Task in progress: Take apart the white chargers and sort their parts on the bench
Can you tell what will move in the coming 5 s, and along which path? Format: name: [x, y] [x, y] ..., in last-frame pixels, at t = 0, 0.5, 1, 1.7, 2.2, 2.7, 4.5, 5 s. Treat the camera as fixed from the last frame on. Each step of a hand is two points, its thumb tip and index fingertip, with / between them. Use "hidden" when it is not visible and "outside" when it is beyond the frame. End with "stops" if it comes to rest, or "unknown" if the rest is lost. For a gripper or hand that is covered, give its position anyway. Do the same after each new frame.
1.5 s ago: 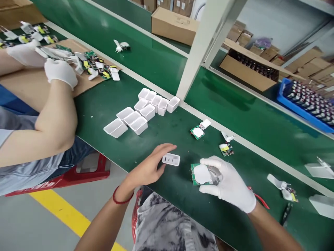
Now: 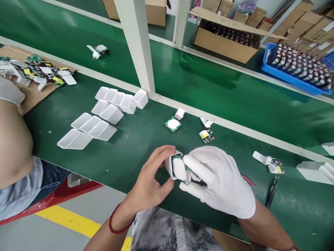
white charger shell: [172, 165] [175, 165] [171, 165] [170, 169] [173, 169] [174, 168] [198, 118] [226, 97]
green circuit board with white plug cap: [180, 168] [181, 168] [173, 164] [172, 165] [174, 164] [174, 160] [210, 107] [235, 87]
left hand: [171, 175]/[178, 153] [171, 176]/[182, 155] [176, 175]/[169, 155] [167, 166]/[173, 153] [168, 168]/[175, 153] [166, 163]/[173, 153] [157, 169]/[161, 162] [108, 148]/[102, 140]
right hand: [184, 178]/[184, 159] [185, 170]/[184, 161] [179, 176]/[178, 146] [169, 174]/[166, 150] [170, 168]/[164, 156] [170, 168]/[162, 153] [219, 117]/[223, 109] [238, 98]/[253, 93]

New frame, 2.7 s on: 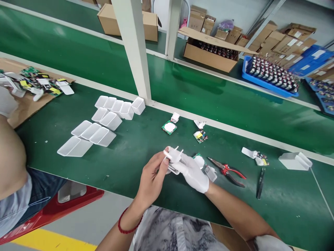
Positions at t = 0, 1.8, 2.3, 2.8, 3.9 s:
white charger shell: [174, 165] [191, 118] [212, 101] [276, 122] [276, 122]
green circuit board with white plug cap: [174, 158] [199, 108] [219, 93] [285, 117] [285, 117]
white charger shell: [103, 137] [103, 137] [103, 137] [102, 138] [148, 161]
green circuit board with white plug cap: [83, 60] [83, 60] [83, 60] [181, 89] [196, 118]
left hand: [167, 160]/[172, 152] [158, 168]/[161, 161] [110, 152]/[103, 145] [106, 147]/[98, 140] [152, 165]/[143, 149]
right hand: [170, 163]/[162, 153] [210, 118]/[212, 112] [224, 102]/[236, 97] [187, 84]/[195, 86] [196, 127]/[192, 111]

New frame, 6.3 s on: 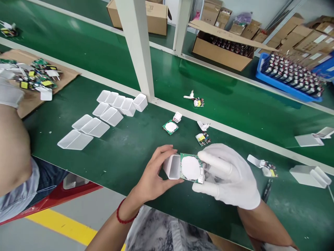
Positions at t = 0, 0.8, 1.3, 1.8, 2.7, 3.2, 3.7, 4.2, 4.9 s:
white charger shell: [173, 167] [181, 165] [181, 165] [182, 167] [170, 176] [175, 178] [176, 176] [175, 181] [178, 176]
green circuit board with white plug cap: [191, 168] [187, 169] [186, 169] [186, 170] [173, 174] [178, 176] [179, 169] [176, 179] [178, 171]
circuit board with yellow transformer and plug: [198, 102] [198, 102] [198, 102] [198, 102] [241, 124] [225, 144] stops
left hand: [181, 182]/[177, 152] [187, 173]/[184, 155] [184, 171]/[184, 155] [181, 172]/[187, 157] [183, 187]/[173, 160] [189, 186]/[175, 163] [177, 184]/[178, 159] [167, 178]/[172, 158] [170, 172]/[173, 154]
right hand: [194, 180]/[197, 157] [191, 176]/[193, 166] [189, 175]/[193, 164] [190, 171]/[192, 163] [235, 124]/[239, 123] [207, 175]/[202, 154] [176, 181]/[169, 167] [175, 191]/[169, 181] [176, 177]/[167, 173]

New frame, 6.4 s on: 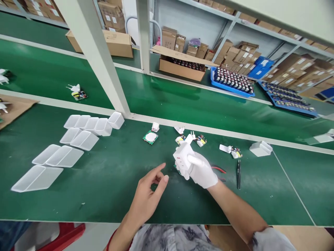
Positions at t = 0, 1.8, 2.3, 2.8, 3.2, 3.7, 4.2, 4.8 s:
white charger shell: [182, 162] hidden [197, 109] [202, 113] stops
green circuit board with white plug cap: [185, 149] hidden [202, 104] [206, 107] stops
white charger shell: [37, 178] [37, 178] [38, 174] [73, 173] [83, 183] [114, 174] [149, 175] [150, 171]
green circuit board with white plug cap: [79, 94] [79, 94] [79, 94] [79, 94] [77, 101] [116, 152] [152, 176] [153, 171]
left hand: [166, 175]/[167, 165] [162, 166]/[160, 149] [64, 169]/[54, 164] [81, 183]/[76, 169] [83, 197]/[76, 172] [114, 181]/[109, 164] [153, 181]/[151, 160] [153, 178]/[151, 156]

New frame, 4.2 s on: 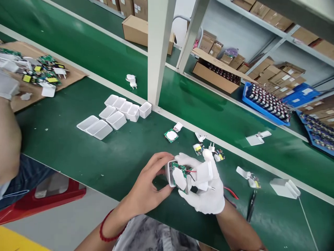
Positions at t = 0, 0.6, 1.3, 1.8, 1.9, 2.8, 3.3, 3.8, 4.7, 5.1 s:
white charger shell: [171, 174] [174, 168] [171, 162] [181, 168] [184, 169] [182, 168] [182, 170] [186, 176] hidden hidden
green circuit board with white plug cap: [181, 177] [179, 171] [175, 161] [181, 163] [185, 165] [186, 161] [186, 163] [190, 168] hidden hidden
left hand: [173, 180]/[178, 159] [173, 177]/[179, 156] [171, 172]/[172, 155] [175, 167]/[180, 158] [175, 168]/[179, 158] [174, 163]/[177, 155] [173, 161]/[176, 155] [179, 166]/[181, 159] [100, 137]/[93, 131] [96, 137]/[97, 139]
right hand: [180, 191]/[197, 147] [180, 185]/[196, 146] [174, 172]/[169, 154] [178, 167]/[169, 159] [179, 166]/[169, 162] [180, 168]/[172, 155] [180, 169]/[171, 160] [177, 177]/[175, 164] [221, 117]/[229, 112] unknown

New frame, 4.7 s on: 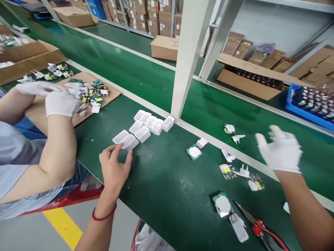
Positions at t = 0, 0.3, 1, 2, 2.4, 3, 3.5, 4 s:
white charger shell: [129, 142] [128, 148] [162, 177] [194, 191] [195, 199] [208, 204] [214, 206] [213, 206]
green circuit board with white plug cap: [230, 129] hidden hidden [237, 204] [238, 203] [223, 217] [219, 212] [216, 211]
left hand: [130, 151]/[125, 145] [127, 151]/[128, 153] [164, 185]/[160, 169] [197, 199]/[191, 176] [194, 214]/[195, 179] [213, 214]/[216, 194] [216, 217]/[224, 197] [215, 216]/[223, 197]

